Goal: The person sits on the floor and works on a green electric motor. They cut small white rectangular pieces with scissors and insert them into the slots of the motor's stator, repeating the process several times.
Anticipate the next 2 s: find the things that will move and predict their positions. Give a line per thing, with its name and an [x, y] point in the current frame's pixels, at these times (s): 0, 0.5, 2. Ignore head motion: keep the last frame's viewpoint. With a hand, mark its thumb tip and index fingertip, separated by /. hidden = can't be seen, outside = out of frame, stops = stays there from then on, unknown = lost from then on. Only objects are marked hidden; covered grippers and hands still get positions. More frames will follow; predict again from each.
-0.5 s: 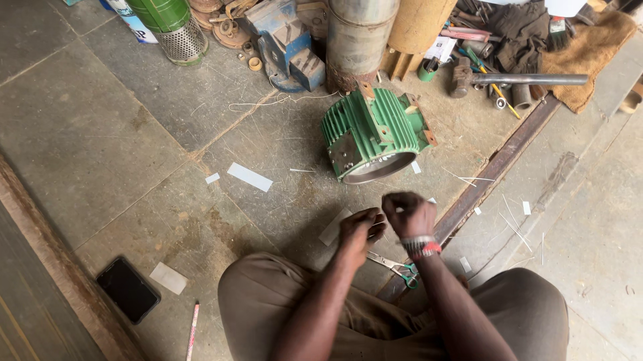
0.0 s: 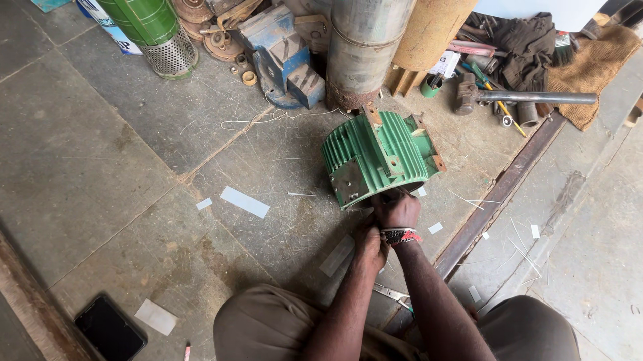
left hand: [383, 222]/[386, 204] [381, 217]/[383, 202] [391, 204]/[364, 153]

